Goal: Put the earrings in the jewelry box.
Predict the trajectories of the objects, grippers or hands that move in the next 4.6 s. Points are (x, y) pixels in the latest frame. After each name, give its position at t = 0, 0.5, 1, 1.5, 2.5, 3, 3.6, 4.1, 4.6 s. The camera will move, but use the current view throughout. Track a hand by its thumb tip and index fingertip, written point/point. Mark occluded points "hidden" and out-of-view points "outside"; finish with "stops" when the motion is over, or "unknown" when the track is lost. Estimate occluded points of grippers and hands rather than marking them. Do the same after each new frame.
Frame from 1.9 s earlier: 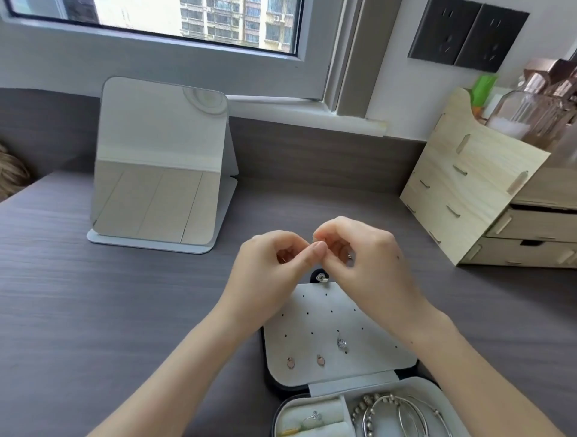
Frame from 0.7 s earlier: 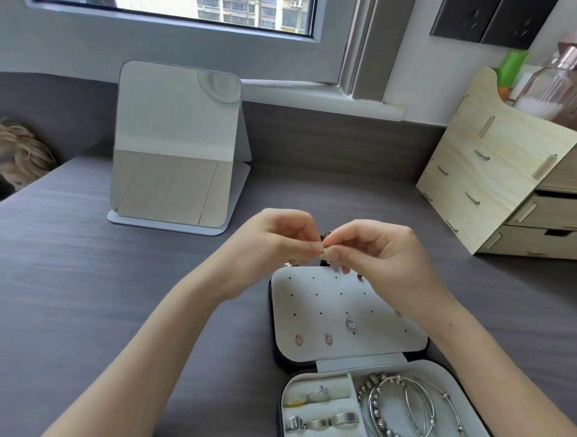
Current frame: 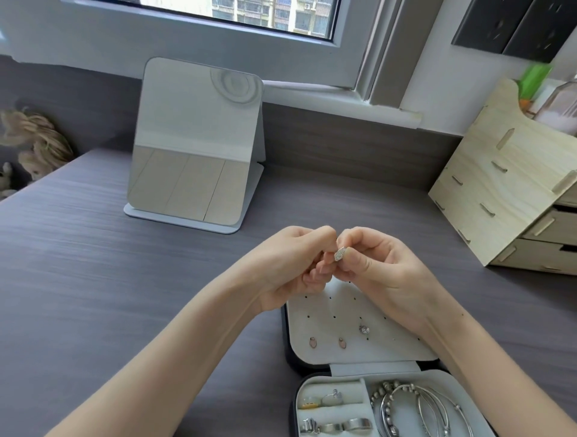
white perforated earring panel: (357, 319) (357, 319) (357, 319) (357, 319) (355, 317) (361, 306) (372, 316) (415, 354) (423, 365)
square silver stud earring: (340, 254) (347, 252) (347, 252) (306, 276) (305, 279) (315, 265) (328, 275) (342, 331) (349, 345)
left hand: (334, 251)/(327, 265) (335, 253)/(333, 267) (331, 252)/(334, 265) (305, 236)/(305, 248) (302, 240)/(300, 250) (308, 235)/(311, 245) (321, 257)/(320, 266) (348, 288)/(357, 297) (358, 316)/(372, 327)
right hand: (339, 251)/(334, 253) (342, 248)/(337, 255) (343, 248)/(341, 257) (302, 278)/(307, 281) (339, 266)/(350, 274) (351, 239)/(360, 247) (328, 278)/(350, 255) (342, 322)/(382, 307) (347, 334)/(389, 322)

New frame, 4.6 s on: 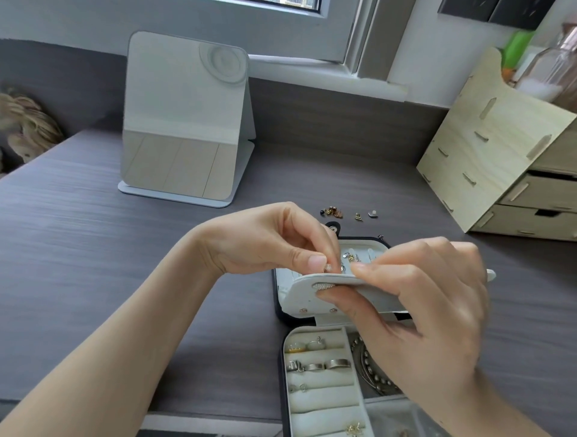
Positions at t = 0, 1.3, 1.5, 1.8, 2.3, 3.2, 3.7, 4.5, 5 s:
white perforated earring panel: (383, 294) (384, 291) (385, 294) (385, 294) (388, 302) (391, 306) (376, 281) (370, 259) (359, 261)
square silver stud earring: (324, 286) (325, 282) (324, 289) (323, 299) (325, 296) (325, 304) (329, 259) hidden hidden
square silver stud earring: (372, 214) (372, 214) (372, 214) (372, 214) (372, 214) (372, 214) (372, 214) (356, 189) (346, 175)
left hand: (334, 264)/(346, 273) (331, 265)/(342, 270) (327, 275)/(335, 278) (324, 281)/(330, 284) (333, 285)/(333, 275) (335, 303)/(336, 294) (334, 277)/(339, 251) (330, 222)/(348, 221) (359, 199)/(362, 203)
right hand: (323, 278)/(360, 266) (324, 275)/(363, 266) (326, 278)/(361, 271) (324, 285)/(359, 279) (324, 284)/(360, 280) (320, 289)/(361, 283) (360, 247)/(369, 207) (387, 195)/(387, 200) (348, 173)/(351, 172)

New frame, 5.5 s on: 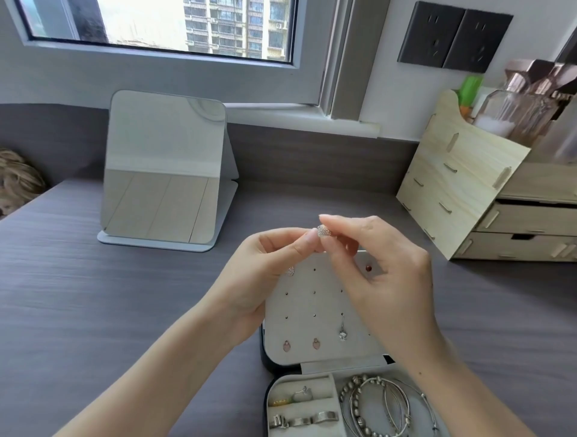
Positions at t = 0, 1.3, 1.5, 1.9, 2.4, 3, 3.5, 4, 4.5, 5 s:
white perforated earring panel: (332, 308) (332, 305) (334, 305) (333, 305) (335, 307) (351, 343) (370, 368) (370, 373) (372, 380) (383, 394)
square silver stud earring: (323, 231) (313, 287) (321, 278) (327, 278) (329, 275) (349, 330) (348, 359) (349, 364) (350, 373) (345, 338)
left hand: (325, 237)/(340, 245) (316, 232)/(319, 249) (308, 233)/(315, 246) (305, 235)/(316, 249) (309, 238)/(318, 252) (336, 301)/(345, 315) (358, 338)/(368, 349) (349, 341)/(357, 347) (382, 363)/(383, 345) (365, 366)/(365, 373)
right hand: (325, 233)/(321, 216) (313, 280)/(312, 279) (318, 275)/(315, 272) (323, 279)/(322, 258) (324, 281)/(325, 259) (345, 319)/(355, 316) (354, 346)/(366, 338) (352, 353)/(368, 348) (351, 358)/(381, 356) (357, 371)/(386, 369)

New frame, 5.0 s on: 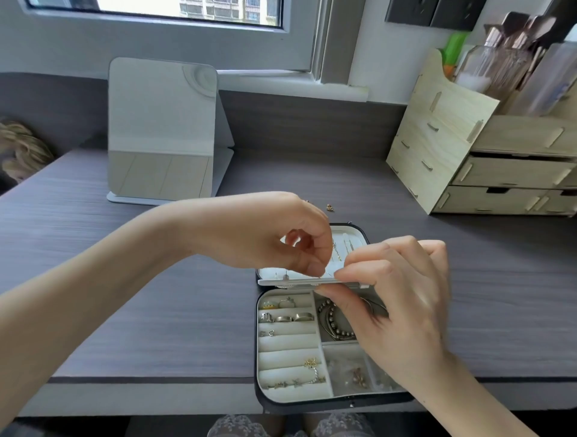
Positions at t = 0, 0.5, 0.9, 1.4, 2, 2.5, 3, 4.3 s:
white perforated earring panel: (338, 284) (340, 273) (324, 237) (318, 236) (314, 237) (311, 240) (310, 242) (308, 235)
square silver stud earring: (317, 257) (314, 232) (312, 213) stops
small gold stud earring: (329, 207) (329, 207) (321, 205) (309, 201) (290, 194) (286, 192) (279, 199) (275, 232)
left hand: (331, 274)/(327, 273) (334, 263)/(339, 262) (303, 218)/(316, 215) (291, 211)/(304, 191) (294, 198)/(304, 200) (284, 193)/(288, 204) (282, 193)/(285, 206) (261, 189)/(272, 198)
right hand: (319, 269)/(341, 266) (318, 262)/(340, 255) (356, 170)/(349, 183) (331, 210)/(325, 207) (287, 197)/(285, 193) (274, 197)/(278, 193) (271, 204)/(277, 207) (273, 233)/(281, 235)

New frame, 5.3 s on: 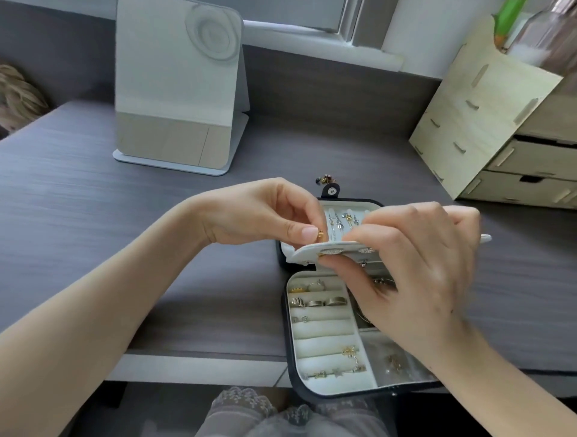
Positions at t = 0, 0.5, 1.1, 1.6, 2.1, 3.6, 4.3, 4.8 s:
white perforated earring panel: (379, 250) (379, 255) (376, 255) (376, 256) (377, 248) (360, 213) (352, 213) (349, 219)
small gold stud earring: hidden hidden hidden hidden (322, 253) (306, 201) stops
left hand: (329, 236)/(333, 242) (322, 244)/(332, 251) (316, 253)/(308, 253) (317, 257)/(314, 257) (317, 239)/(320, 244) (316, 202)/(324, 196) (314, 184)/(323, 170) (319, 157)/(319, 173)
right hand: (319, 240)/(353, 230) (318, 247)/(353, 237) (318, 247)/(351, 238) (322, 247)/(352, 241) (323, 235)/(354, 226) (350, 158)/(347, 163) (398, 134)/(396, 138) (314, 168)/(304, 159)

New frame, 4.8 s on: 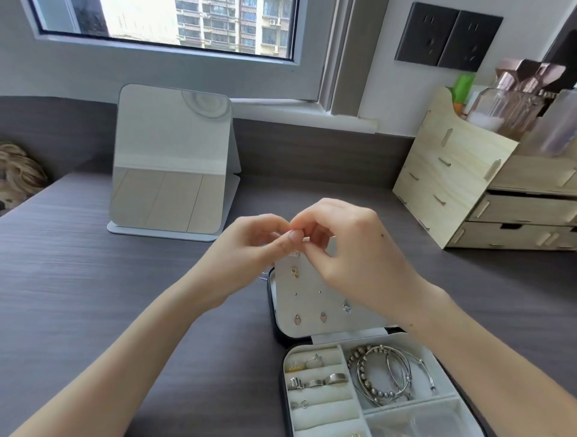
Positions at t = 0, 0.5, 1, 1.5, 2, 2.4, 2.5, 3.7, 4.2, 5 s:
white perforated earring panel: (341, 290) (343, 291) (342, 291) (341, 286) (339, 287) (332, 287) (335, 289) (370, 339) (370, 336) (370, 330)
gold and dark stud earring: hidden (303, 235) (302, 260) (310, 294) (300, 302) (296, 297) (298, 301) hidden (313, 337) (306, 335)
left hand: (307, 233)/(309, 243) (303, 238)/(306, 254) (303, 264)/(302, 266) (299, 247)/(296, 253) (287, 245)/(292, 255) (286, 253)/(288, 258) (280, 252)/(285, 259) (307, 323)/(306, 329) (312, 321)/(309, 327) (306, 318)/(306, 327)
right hand: (303, 238)/(293, 231) (296, 243)/(297, 236) (297, 262)/(299, 261) (305, 293)/(310, 290) (295, 297)/(300, 294) (291, 296)/(312, 251) (293, 298)/(313, 234) (307, 330)/(350, 322) unknown

